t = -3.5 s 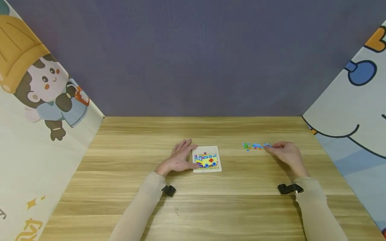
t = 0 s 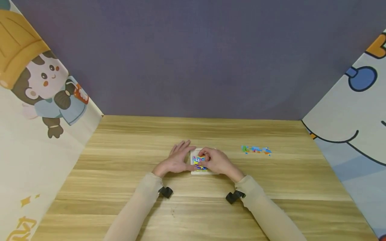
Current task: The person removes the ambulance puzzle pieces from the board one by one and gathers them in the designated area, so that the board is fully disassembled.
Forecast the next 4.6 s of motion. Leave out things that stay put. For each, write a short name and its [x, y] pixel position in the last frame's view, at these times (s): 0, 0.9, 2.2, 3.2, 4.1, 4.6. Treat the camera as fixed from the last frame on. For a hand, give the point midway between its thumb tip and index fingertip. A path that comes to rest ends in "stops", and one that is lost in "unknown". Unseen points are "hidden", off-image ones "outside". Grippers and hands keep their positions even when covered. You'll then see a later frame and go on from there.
ambulance windshield puzzle piece: [197, 160] [197, 159] [197, 160] [197, 159] [214, 159] [227, 160]
right hand: [200, 161] [201, 162] [202, 160] [201, 158] [218, 157] [232, 159]

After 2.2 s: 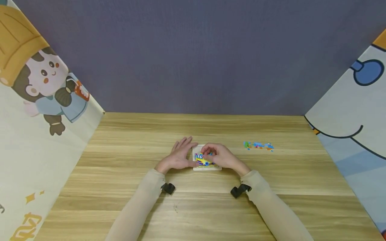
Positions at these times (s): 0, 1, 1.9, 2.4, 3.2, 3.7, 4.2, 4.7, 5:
ambulance windshield puzzle piece: [199, 157] [199, 156] [216, 155] [229, 157] [248, 155] stops
right hand: [204, 156] [203, 154] [220, 154] [234, 155] [254, 154] stops

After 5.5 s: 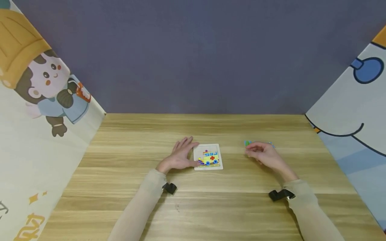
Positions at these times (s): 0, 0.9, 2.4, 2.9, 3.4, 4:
right hand: [249, 152] [216, 153] [209, 157] stops

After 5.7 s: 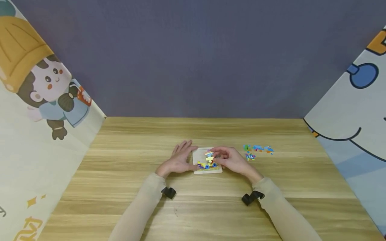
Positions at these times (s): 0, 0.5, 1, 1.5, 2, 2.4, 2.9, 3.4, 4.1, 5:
yellow puzzle piece with window and siren: [209, 157] [215, 158] [222, 157] [230, 155] [244, 152] [253, 154] [260, 157] [261, 163] [260, 158] hidden
right hand: [213, 156] [220, 158] [227, 157] [235, 155] [250, 152] [259, 154] [266, 157] [266, 162] [265, 158] [252, 160]

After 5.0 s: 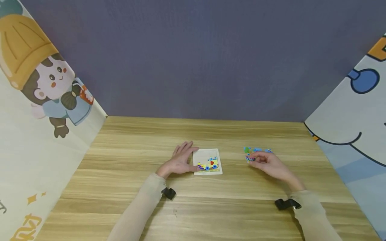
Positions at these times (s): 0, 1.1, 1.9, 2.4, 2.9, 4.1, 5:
right hand: [252, 162] [220, 162] stops

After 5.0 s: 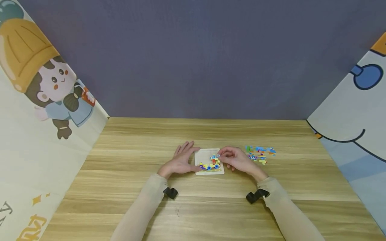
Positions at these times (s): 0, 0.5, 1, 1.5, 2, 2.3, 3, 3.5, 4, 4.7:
red cross puzzle piece: [215, 159] [221, 152] [230, 151] [241, 150] [253, 154] [263, 153] [275, 157] stops
right hand: [220, 157] [225, 150] [235, 149] [246, 148] [260, 151] [270, 151] [281, 156] [282, 156] [280, 161] [282, 159]

